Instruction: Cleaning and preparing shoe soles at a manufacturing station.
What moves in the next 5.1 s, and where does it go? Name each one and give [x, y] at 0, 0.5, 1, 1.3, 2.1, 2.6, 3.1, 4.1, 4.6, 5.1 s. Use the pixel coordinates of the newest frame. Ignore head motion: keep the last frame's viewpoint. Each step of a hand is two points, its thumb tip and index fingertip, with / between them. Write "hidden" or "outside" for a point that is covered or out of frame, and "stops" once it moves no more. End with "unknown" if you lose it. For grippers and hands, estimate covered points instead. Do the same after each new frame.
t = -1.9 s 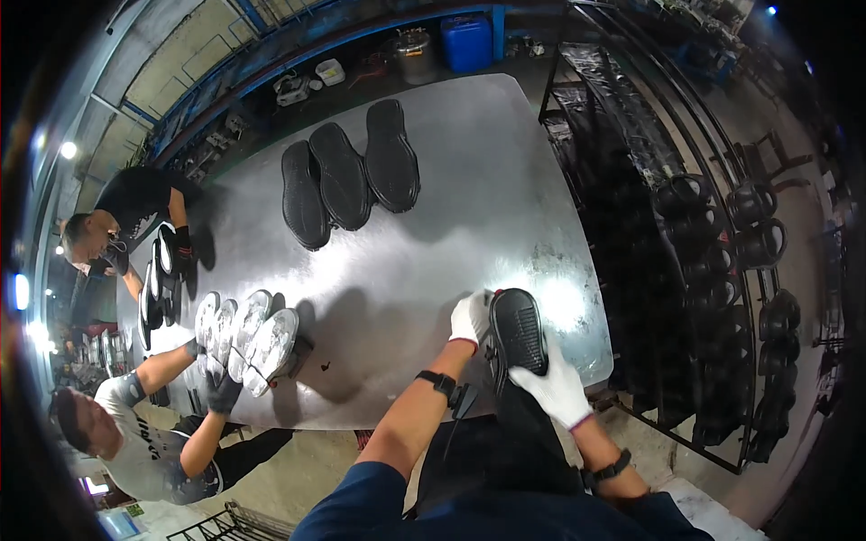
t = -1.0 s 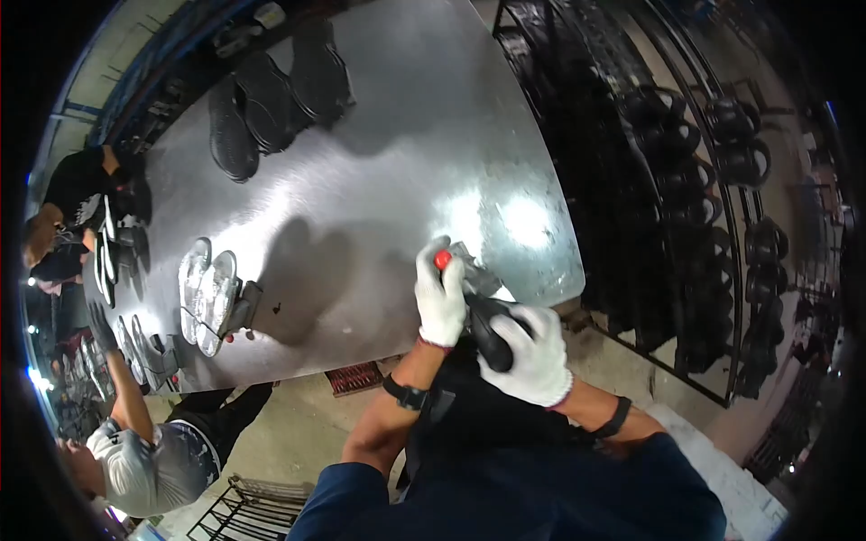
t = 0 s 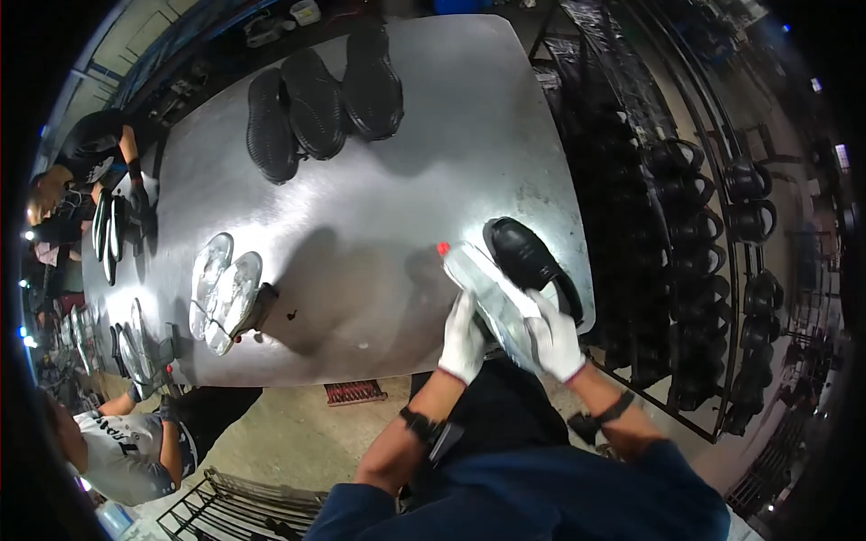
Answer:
black leather loafer: [530, 265] [530, 265] [530, 265] [530, 265] [530, 265] [530, 265] [524, 221] [594, 124] hidden hidden
black leather loafer: [372, 84] [370, 81] [412, 161] [486, 298] [573, 407] [501, 252] [481, 233] [588, 95] hidden hidden
silver metal shoe last: [492, 303] [312, 304] [271, 300] [271, 300] [271, 300] [271, 300] [271, 300] [271, 300] [271, 300] [203, 295]
silver metal shoe last: hidden hidden hidden hidden [537, 350] [504, 338] [502, 324] [335, 285] [325, 241] [223, 306]
silver metal shoe last: [210, 284] [210, 284] [210, 284] [210, 284] [210, 284] [210, 284] [210, 284] [210, 284] [210, 284] [143, 285]
silver metal shoe last: [234, 302] [234, 302] [234, 302] [234, 302] [234, 302] [234, 302] [234, 302] [234, 302] [234, 302] [168, 297]
left hand: [452, 289]/[457, 276] [298, 323]/[310, 297] [352, 290]/[354, 275] [440, 231]/[446, 231] [478, 324]/[472, 298] [447, 259]/[455, 263] [489, 317]/[488, 300] [303, 268]/[323, 249] [311, 266]/[325, 251] [266, 336]/[274, 314]
right hand: [523, 317]/[522, 293] [375, 98]/[383, 106] [438, 183]/[435, 182] [504, 333]/[504, 300] [571, 430]/[591, 413] [525, 322]/[542, 283] [516, 252]/[534, 221] [619, 110]/[620, 116] [464, 102]/[456, 99] [177, 244]/[185, 241]

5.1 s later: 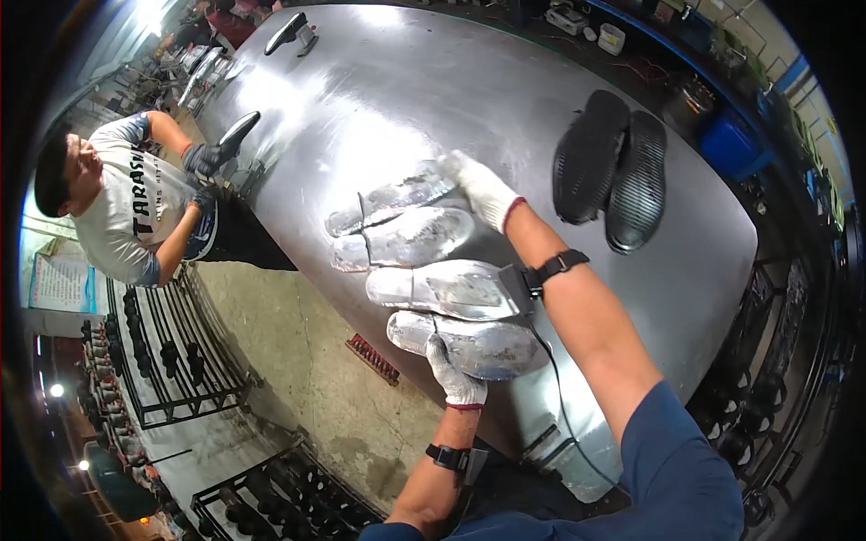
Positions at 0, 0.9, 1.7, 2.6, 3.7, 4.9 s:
black leather loafer: [637, 180] [637, 180] [644, 263] [543, 452] [622, 460] [622, 460]
black leather loafer: [589, 157] [589, 157] [589, 157] [589, 157] [589, 157] [611, 217]
silver metal shoe last: [444, 289] [401, 240] [395, 243] stops
silver metal shoe last: [467, 344] [404, 289] [397, 278] stops
silver metal shoe last: hidden hidden hidden hidden [567, 509] [430, 274]
silver metal shoe last: [392, 197] [367, 149] stops
silver metal shoe last: [403, 239] [363, 194] [364, 186] stops
left hand: [427, 342]/[444, 322] [346, 276]/[363, 258] [454, 315]/[452, 300] [569, 383]/[559, 383] [591, 415]/[592, 410] [376, 272]/[401, 258]
right hand: [441, 172]/[441, 167] [392, 166]/[387, 143] [665, 316]/[651, 305] [548, 515]/[579, 493] [546, 518]/[562, 507] [625, 228]/[608, 231]

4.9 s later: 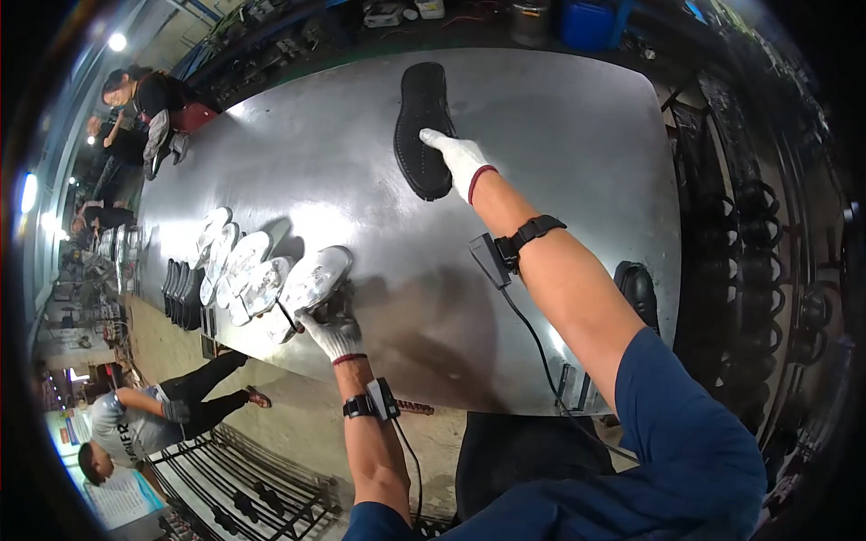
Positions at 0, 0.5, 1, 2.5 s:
black leather loafer: [424, 131] [571, 324] [562, 371] [619, 313]
left hand: [292, 313]/[308, 292] [506, 260]/[504, 254] [544, 296]/[543, 292] [569, 356]/[567, 337]
right hand: [426, 128]/[432, 143] [599, 343]/[598, 309] [586, 402]/[595, 370] [623, 364]/[644, 344]

